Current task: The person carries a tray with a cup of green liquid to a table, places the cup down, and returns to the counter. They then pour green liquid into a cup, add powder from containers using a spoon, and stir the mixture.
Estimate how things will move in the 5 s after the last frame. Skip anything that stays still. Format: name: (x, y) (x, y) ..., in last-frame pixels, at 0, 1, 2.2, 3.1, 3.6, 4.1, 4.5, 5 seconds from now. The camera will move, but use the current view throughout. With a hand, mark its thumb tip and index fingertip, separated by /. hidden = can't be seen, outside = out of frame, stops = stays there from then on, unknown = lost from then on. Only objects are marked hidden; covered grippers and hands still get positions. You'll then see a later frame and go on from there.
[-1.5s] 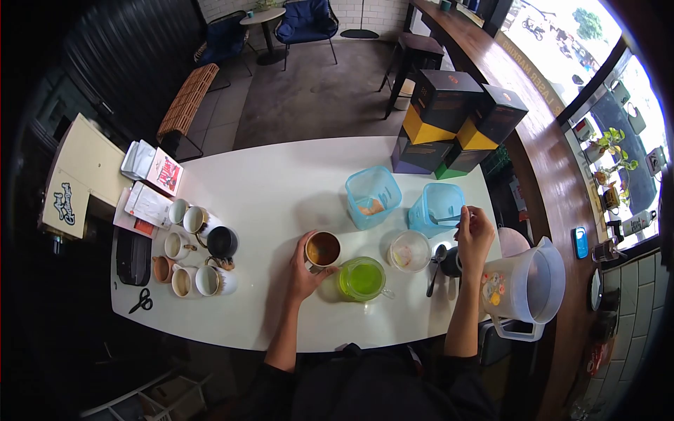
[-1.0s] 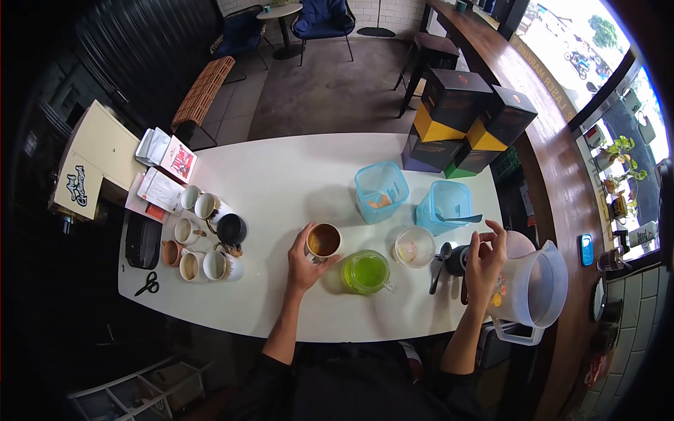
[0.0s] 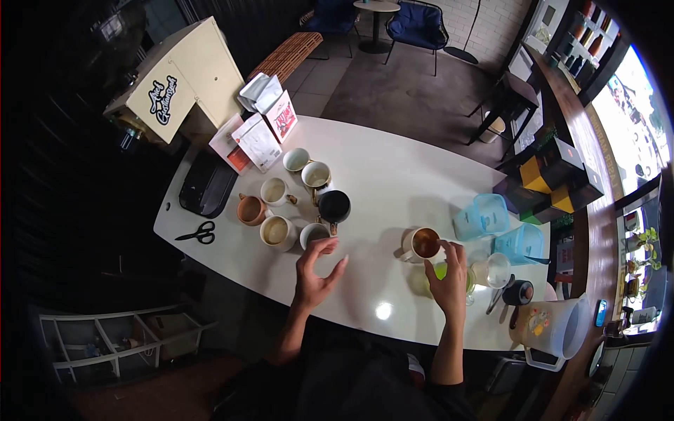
cream mug with brown interior: (423, 244) (425, 245) (416, 252) stops
metal spoon: (500, 293) (500, 293) (499, 294) (410, 264) (404, 266) (400, 267) (398, 267) (391, 253)
black gooseneck kettle: (517, 293) (517, 293) (517, 293) (517, 293) (517, 293) (517, 293) (520, 292) (512, 306)
left hand: (345, 257)/(336, 236) (413, 257)/(409, 248) (405, 261)/(395, 268) (401, 268)/(402, 262) (406, 274)/(403, 269) (403, 270)/(401, 260) (398, 270)/(400, 250) (392, 256)/(396, 249)
right hand: (429, 262)/(442, 239) (487, 298)/(498, 288) (494, 305)/(496, 306) (404, 279)/(410, 278) (392, 287)/(401, 274) (433, 308)/(447, 289) (513, 311)/(538, 292) (503, 320)/(529, 306)

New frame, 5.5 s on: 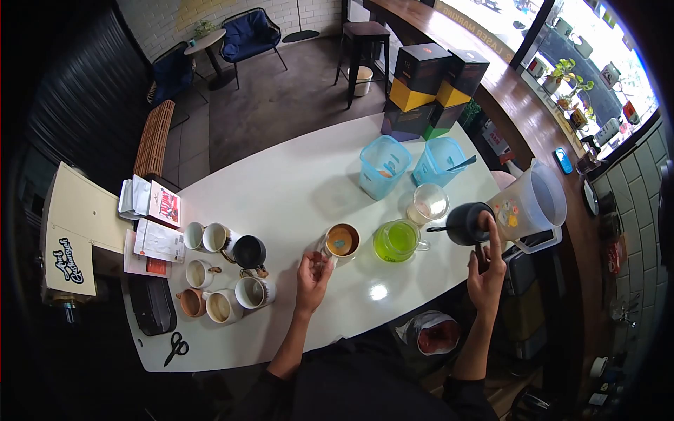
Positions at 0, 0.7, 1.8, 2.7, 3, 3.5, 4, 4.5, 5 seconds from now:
black gooseneck kettle: (470, 223) (385, 206) (383, 197) (380, 195) (378, 195) (376, 197) (371, 196) (372, 197) (381, 198)
left hand: (330, 258)/(325, 254) (321, 267)/(312, 261) (319, 267)/(319, 264) stops
right hand: (477, 253)/(494, 215) (406, 238)/(383, 202) (403, 229)/(373, 202) (402, 229)/(368, 208) (401, 228)/(366, 208) (399, 231)/(366, 213) (395, 229)/(359, 212) (395, 230)/(360, 211) (402, 233)/(370, 209)

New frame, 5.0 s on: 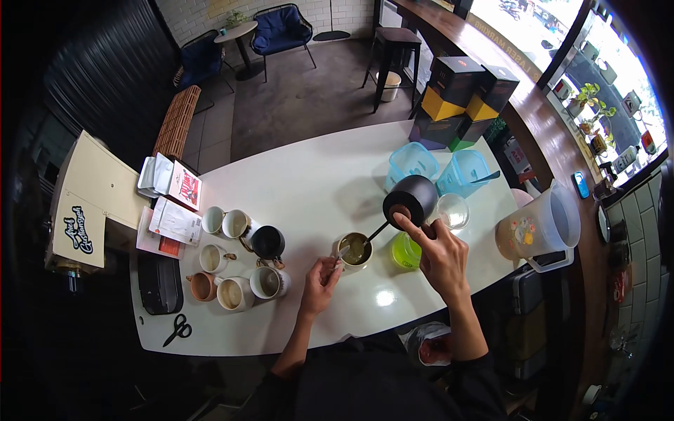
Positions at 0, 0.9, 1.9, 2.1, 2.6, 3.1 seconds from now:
metal spoon: (338, 259) (332, 259) (342, 270) (346, 270) (344, 268) (358, 271)
black gooseneck kettle: (410, 202) (412, 208) (498, 235) (491, 254) (488, 247) (489, 244)
left hand: (339, 267)/(338, 261) (337, 262)/(337, 260) (344, 260)/(343, 263) (348, 262)/(348, 265) (346, 261)/(345, 263) (358, 264)/(358, 265)
right hand: (425, 238)/(399, 211) (427, 241)/(408, 207) (499, 255)/(518, 228) (493, 270)/(510, 245) (488, 263)/(506, 241) (385, 289)/(377, 289)

